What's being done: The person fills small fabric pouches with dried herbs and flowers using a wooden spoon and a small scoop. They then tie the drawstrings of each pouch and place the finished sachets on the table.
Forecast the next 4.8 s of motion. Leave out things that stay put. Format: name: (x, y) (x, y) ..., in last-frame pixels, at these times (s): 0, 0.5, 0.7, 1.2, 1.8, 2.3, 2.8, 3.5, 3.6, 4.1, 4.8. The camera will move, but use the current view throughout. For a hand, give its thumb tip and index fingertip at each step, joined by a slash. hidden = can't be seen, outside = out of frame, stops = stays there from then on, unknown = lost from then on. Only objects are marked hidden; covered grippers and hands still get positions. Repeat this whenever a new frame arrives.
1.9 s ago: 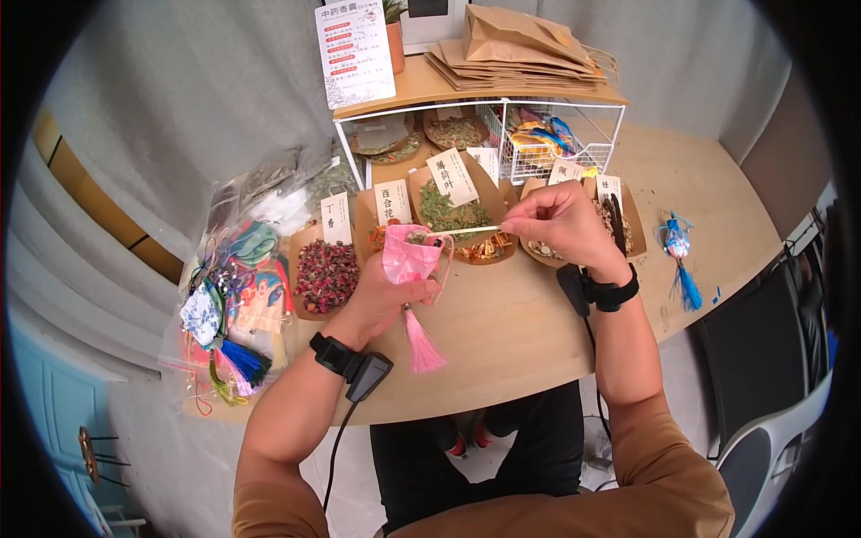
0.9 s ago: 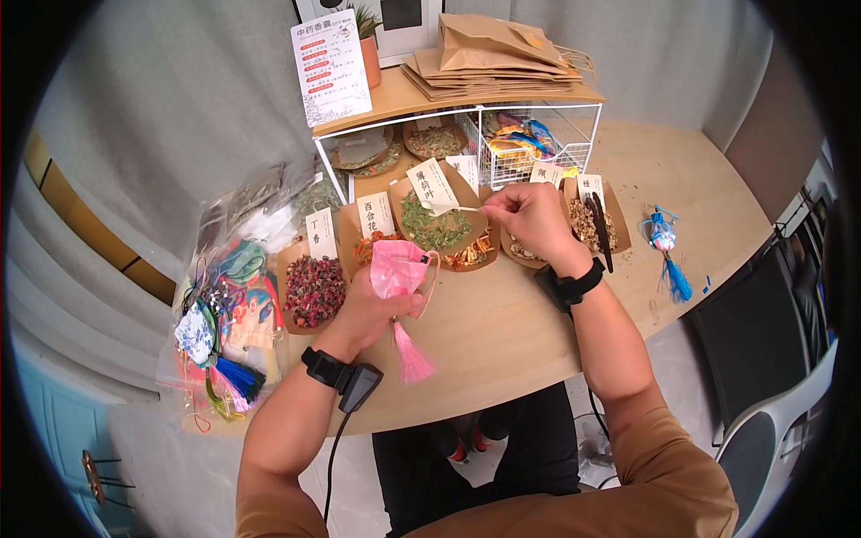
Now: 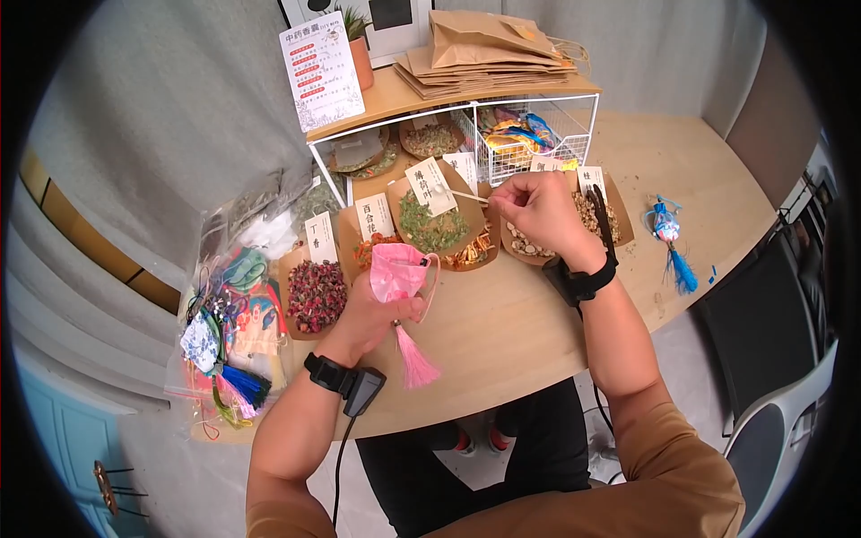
small wooden spoon: (460, 194) (465, 209) (455, 214) (466, 211) (479, 204) (485, 217) (470, 228) (457, 230) (456, 230) (453, 224) (439, 238)
right hand: (499, 201)/(502, 202) (497, 211)/(487, 212) (492, 217)/(482, 219) (484, 209)/(484, 216) (508, 199)/(500, 197) (508, 211)/(504, 214) (500, 219)/(491, 224) (494, 231)/(483, 235) (494, 231)/(482, 234) (492, 225)/(481, 226) (496, 242)/(481, 240)

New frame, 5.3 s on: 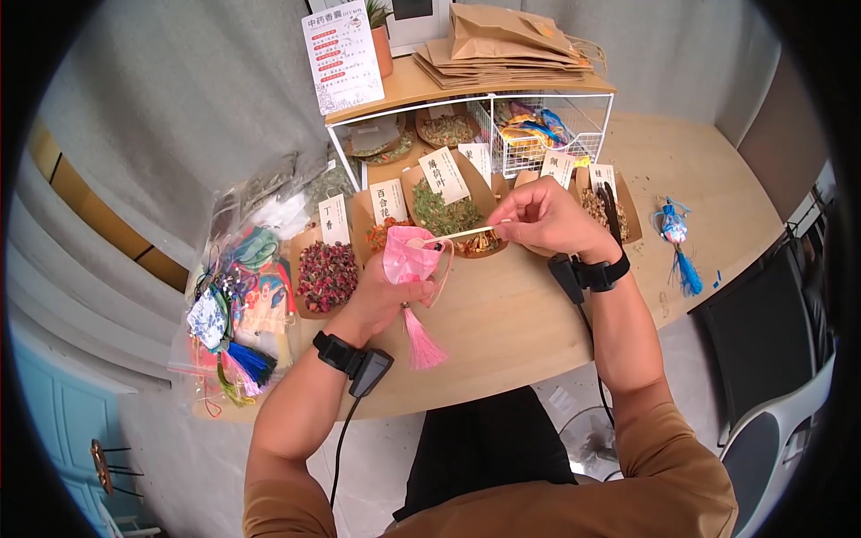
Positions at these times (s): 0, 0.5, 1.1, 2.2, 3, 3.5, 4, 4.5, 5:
small wooden spoon: (457, 234) (455, 202) (492, 201) (470, 210) (468, 211) (469, 209) (469, 208) (469, 204) (474, 196)
right hand: (500, 233)/(490, 227) (503, 192)/(493, 186) (525, 177)/(519, 173) (495, 207)/(497, 206) (500, 207)/(497, 206) (497, 198)/(499, 209) (497, 198)/(498, 204) (500, 196)/(497, 200) (502, 191)/(500, 193)

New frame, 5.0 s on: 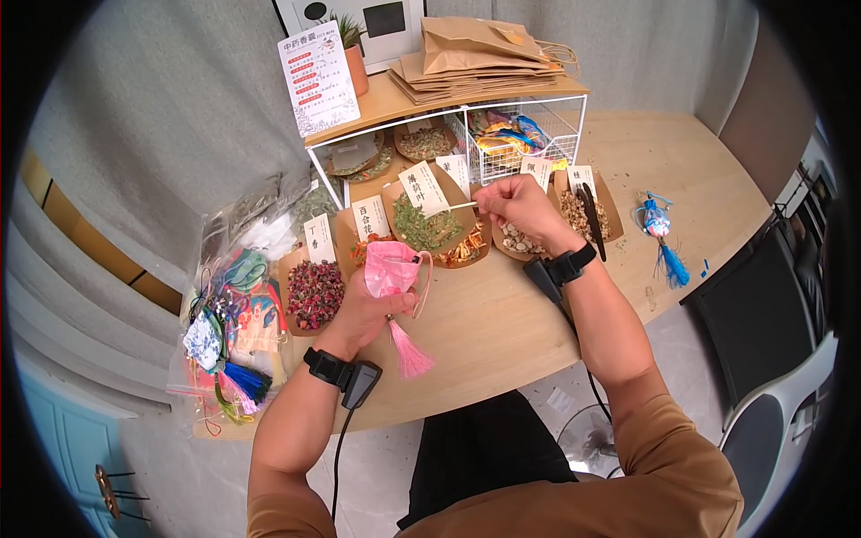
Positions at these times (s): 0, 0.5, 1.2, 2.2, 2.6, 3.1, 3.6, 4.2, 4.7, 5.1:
small wooden spoon: (452, 207) (436, 215) (425, 224) (436, 218) (449, 202) (450, 212) (453, 223) (449, 221) (449, 213) (447, 207)

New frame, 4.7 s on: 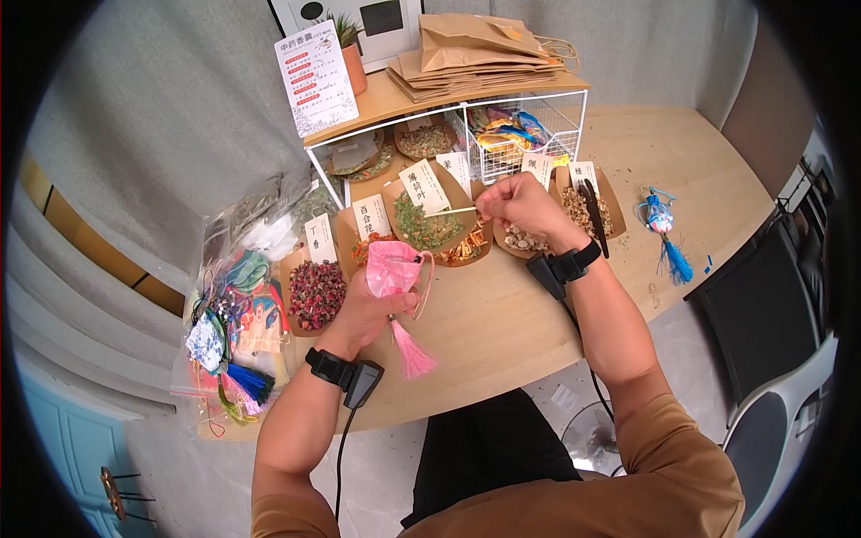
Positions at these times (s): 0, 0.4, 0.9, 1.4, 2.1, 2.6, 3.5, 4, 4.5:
small wooden spoon: (449, 211) (447, 205) (428, 235) (444, 205) (449, 212) (446, 223) (445, 214) (443, 205) (431, 239)
right hand: (482, 209)/(481, 210) (484, 200)/(481, 202) (474, 218)/(467, 214) (481, 200)/(476, 195) (485, 206)/(482, 205) (479, 214)/(478, 215) (478, 210)/(478, 212) (479, 199)/(479, 203) (472, 224)/(466, 219)

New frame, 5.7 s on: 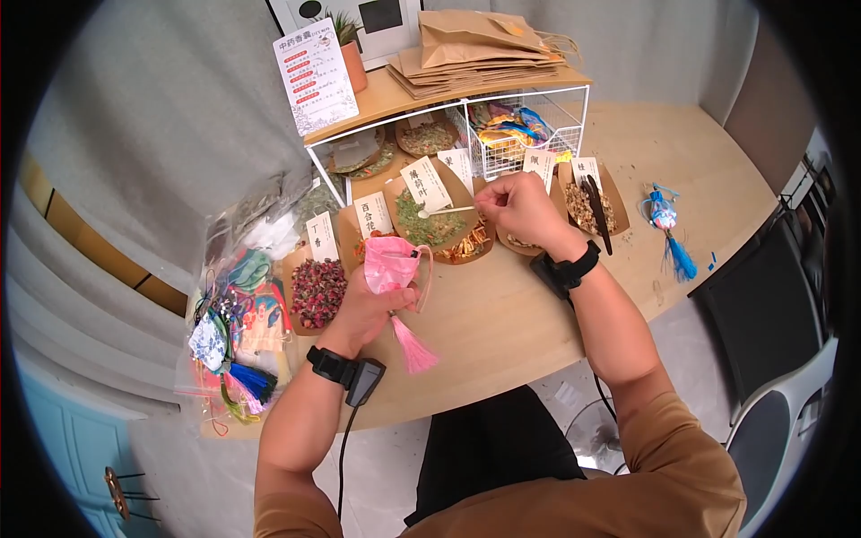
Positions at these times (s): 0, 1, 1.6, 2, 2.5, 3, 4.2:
small wooden spoon: (447, 211) (449, 223) (449, 220) (446, 217) (447, 203) (428, 236) (448, 208)
right hand: (483, 204)/(481, 202) (482, 215)/(482, 217) (481, 214)/(480, 215) (479, 212)/(478, 212) (483, 205)/(480, 203) (473, 222)/(469, 218) (491, 202)/(488, 199)

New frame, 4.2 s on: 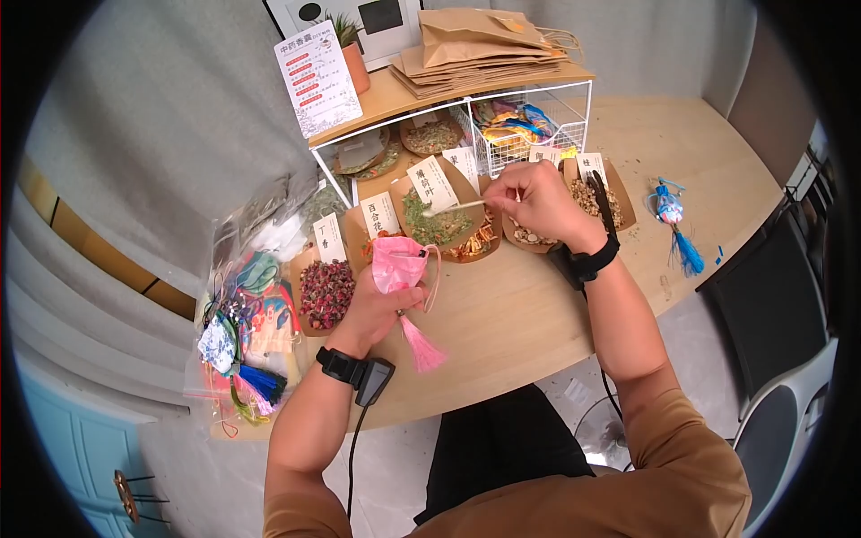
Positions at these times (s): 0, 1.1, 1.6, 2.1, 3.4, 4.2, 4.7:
small wooden spoon: (455, 207) (451, 220) (454, 213) (456, 221) (451, 200) (432, 228) (440, 223)
right hand: (497, 199)/(494, 197) (483, 216)/(483, 217) (487, 209)/(487, 209) (486, 215)/(485, 213) (487, 196)/(489, 198) (481, 216)/(477, 210) (481, 215)/(481, 215)

